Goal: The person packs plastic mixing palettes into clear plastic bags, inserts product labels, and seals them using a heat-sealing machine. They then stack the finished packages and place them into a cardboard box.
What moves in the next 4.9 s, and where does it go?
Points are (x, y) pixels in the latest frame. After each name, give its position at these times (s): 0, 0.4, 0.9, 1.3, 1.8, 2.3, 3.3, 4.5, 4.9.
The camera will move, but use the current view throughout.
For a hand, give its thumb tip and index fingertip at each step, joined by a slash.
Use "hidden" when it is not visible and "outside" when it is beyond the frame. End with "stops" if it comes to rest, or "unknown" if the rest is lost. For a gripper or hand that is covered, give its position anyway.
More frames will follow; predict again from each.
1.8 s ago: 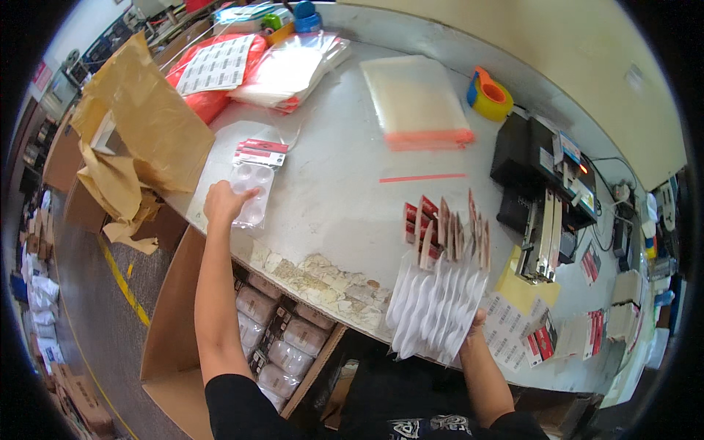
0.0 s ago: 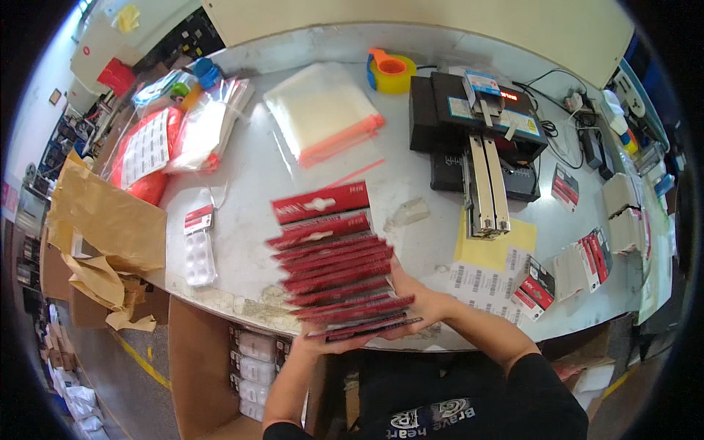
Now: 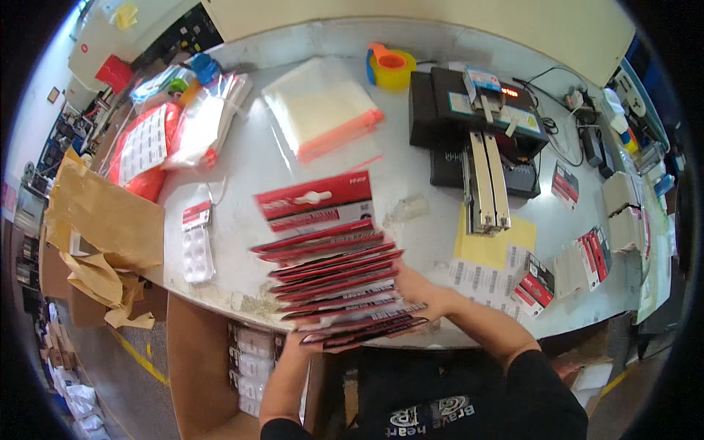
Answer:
stack of white palettes with red header cards: (336, 269) (349, 260) (341, 265) (340, 270) (353, 369) (368, 375) (370, 361) (353, 344) (332, 347)
left hand: (360, 338)/(354, 290) (364, 327)/(362, 287) (368, 333)/(369, 291) (368, 322)/(363, 287) (352, 373)/(360, 325) (357, 390)/(366, 338) (353, 404)/(369, 349) (341, 384)/(356, 335) (328, 372)/(335, 329)
right hand: (385, 340)/(368, 245) (399, 331)/(358, 258) (381, 327)/(378, 234) (377, 330)/(380, 244) (414, 367)/(411, 352) (425, 384)/(416, 382) (417, 397)/(404, 398) (385, 399)/(358, 394) (342, 207)/(328, 181)

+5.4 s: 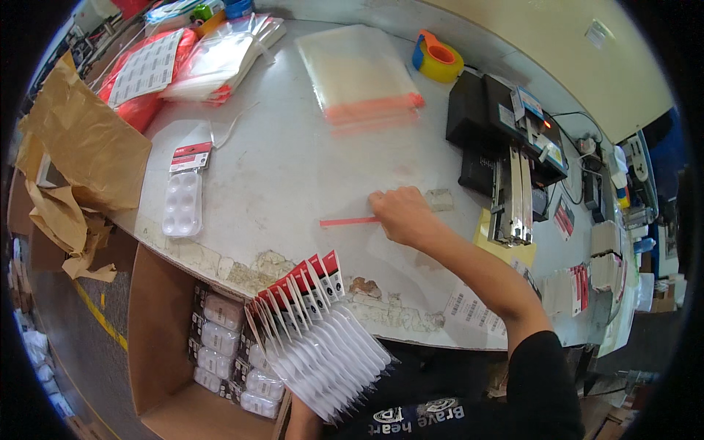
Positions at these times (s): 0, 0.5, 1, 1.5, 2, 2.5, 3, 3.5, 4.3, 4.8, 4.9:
stack of white palettes with red header cards: (317, 343) (310, 351) (397, 360) (411, 371) (399, 365) (400, 362) (395, 364) (396, 360) (392, 365) (386, 372) (387, 370)
clear self-seal plastic bag: (363, 181) (376, 233) (399, 258) (399, 267) (406, 260) (420, 257) (414, 261) (412, 256) (418, 279) (424, 287) (421, 289)
red adhesive liner strip: (354, 221) (381, 287) hidden hidden hidden hidden hidden hidden hidden hidden hidden
left hand: (323, 389)/(318, 340) (342, 417)/(322, 350) (391, 408)/(354, 334) (412, 420)/(356, 351) (413, 406)/(372, 354) (411, 404)/(357, 352) (407, 407)/(355, 355) (404, 393)/(379, 357) (401, 394)/(350, 354) (393, 397)/(345, 354) (393, 398)/(346, 355)
right hand: (387, 216)/(384, 208) (379, 252)/(384, 252) (409, 292)/(405, 288) (411, 315)/(408, 310) (392, 328)/(396, 323) (390, 360)/(389, 345) (399, 365)/(388, 352) (433, 318)/(425, 300) (434, 329)/(441, 330) (424, 354)/(432, 351) (428, 347)/(438, 341)

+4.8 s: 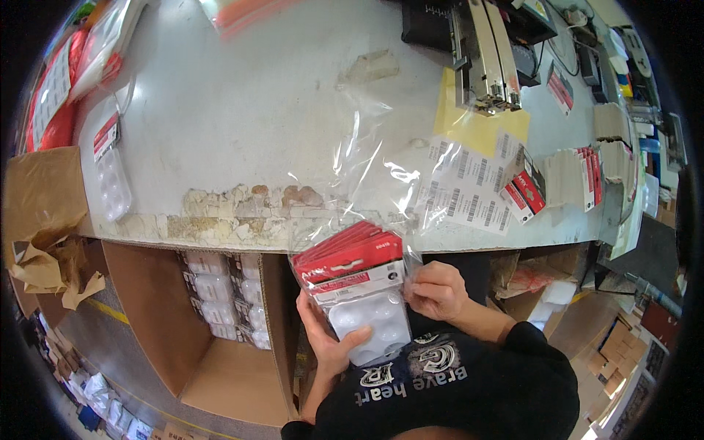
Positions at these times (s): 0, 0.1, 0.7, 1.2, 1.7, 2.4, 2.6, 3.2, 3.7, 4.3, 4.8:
stack of white palettes with red header cards: (359, 295) (360, 292) (372, 282) (370, 278) (370, 302) (506, 230) (501, 213) (509, 206) (497, 183) (422, 142) (318, 171)
clear self-seal plastic bag: (363, 187) (364, 189) (397, 170) (389, 168) (394, 190) (594, 169) (595, 150) (585, 108) (561, 98) (410, 110) (316, 171)
red adhesive liner strip: hidden hidden hidden hidden hidden (437, 118) (434, 78) (424, 101) (373, 185) hidden hidden
left hand: (370, 326)/(310, 279) (371, 328)/(312, 280) (375, 310)/(327, 259) (372, 291)/(334, 254) (389, 356)/(335, 297) (464, 304)/(355, 203) (458, 296)/(353, 167) (478, 265)/(373, 179) (477, 267)/(394, 181) (411, 243)/(372, 197) (324, 227)/(338, 191)
right hand: (400, 267)/(406, 265) (405, 257)/(414, 249) (427, 288)/(425, 283) (433, 251)/(407, 260) (397, 327)/(385, 293) (506, 259)/(474, 192) (518, 250)/(481, 175) (575, 244)/(538, 147) (499, 260)/(470, 196) (404, 222)/(405, 165) (353, 250)/(356, 188)

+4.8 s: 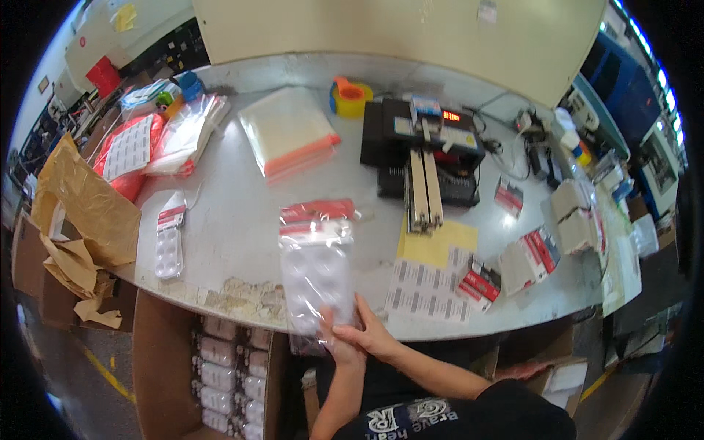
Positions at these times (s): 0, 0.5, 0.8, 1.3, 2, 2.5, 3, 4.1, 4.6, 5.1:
stack of white palettes with red header cards: (318, 269) (338, 262) (357, 276) (357, 276) (357, 276) (357, 276) (357, 276) (394, 388) (388, 378) (290, 268)
clear self-seal plastic bag: (318, 275) (336, 274) (363, 289) (365, 286) (362, 289) (349, 295) (360, 295) (392, 392) (385, 381) (288, 268)
red adhesive liner strip: hidden hidden (397, 346) (409, 336) (410, 336) (530, 349) hidden hidden hidden hidden
left hand: (320, 310)/(332, 293) (338, 288)/(341, 282) (394, 370)/(376, 358) (369, 358)/(361, 356) (362, 359)/(359, 362) (328, 358)/(329, 359) (344, 362)/(348, 360) (319, 408)/(320, 412) (353, 390)/(342, 372) (341, 275)/(332, 241)
right hand: (339, 330)/(346, 296) (372, 334)/(366, 342) (406, 351)/(406, 363) (378, 362)/(377, 353) (374, 366)/(377, 361) (540, 359)/(542, 351) (433, 333)/(418, 331) (447, 358)/(440, 363) (412, 358)/(410, 344) (328, 340)/(314, 319)

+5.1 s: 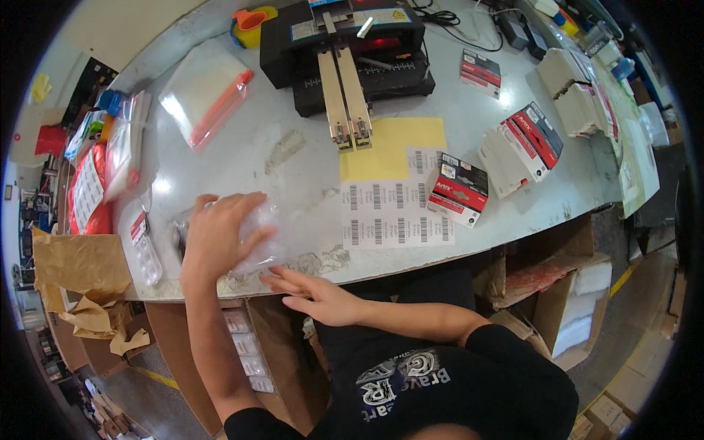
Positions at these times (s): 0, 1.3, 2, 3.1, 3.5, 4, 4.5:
stack of white palettes with red header cards: (229, 236) (234, 215) (234, 215) (234, 215) (234, 215) (234, 210) (224, 379)
clear self-seal plastic bag: (229, 236) (235, 215) (235, 215) (235, 215) (235, 215) (236, 209) (224, 379)
yellow sheet of barcode labels: (396, 184) (358, 276) (359, 278) (369, 201) stops
white barcode sticker: hidden (379, 265) (385, 273) (240, 201) (225, 206) (232, 211) hidden
left hand: (271, 230)/(255, 194) (349, 284)/(334, 275) (352, 308)/(354, 275) (292, 261)/(262, 252) (241, 239)/(211, 223) (218, 239)/(205, 242) (223, 378)/(218, 399)
right hand: (284, 302)/(268, 281) (389, 266)/(380, 240) (383, 270)/(374, 260) (246, 180)/(247, 173) (223, 189)/(227, 184) (235, 187)/(236, 169) (245, 292)/(214, 275)

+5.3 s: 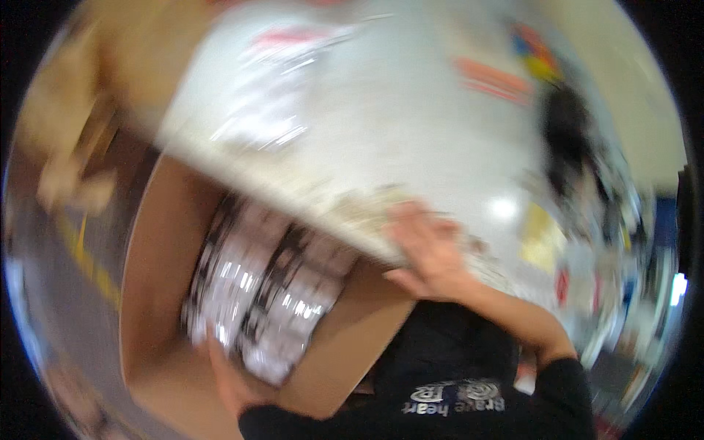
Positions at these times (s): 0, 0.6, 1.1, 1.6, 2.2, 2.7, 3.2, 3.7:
plastic-wrapped bundle of white palettes: hidden hidden (398, 394) (398, 394) (398, 394) (399, 395) (409, 400) (517, 402)
left hand: (214, 299)/(187, 313) (469, 252)/(482, 208) (529, 321)/(554, 305) (476, 393)/(482, 393) (469, 391)/(474, 388) (465, 392)/(471, 389) (463, 393)/(468, 390) (510, 424)/(539, 383)
right hand: (393, 274)/(393, 224) (482, 308)/(495, 288) (390, 414)/(388, 422) (396, 366)/(406, 379) (394, 368)/(398, 376) (388, 360)/(389, 372) (397, 373)/(397, 380) (504, 423)/(516, 402)

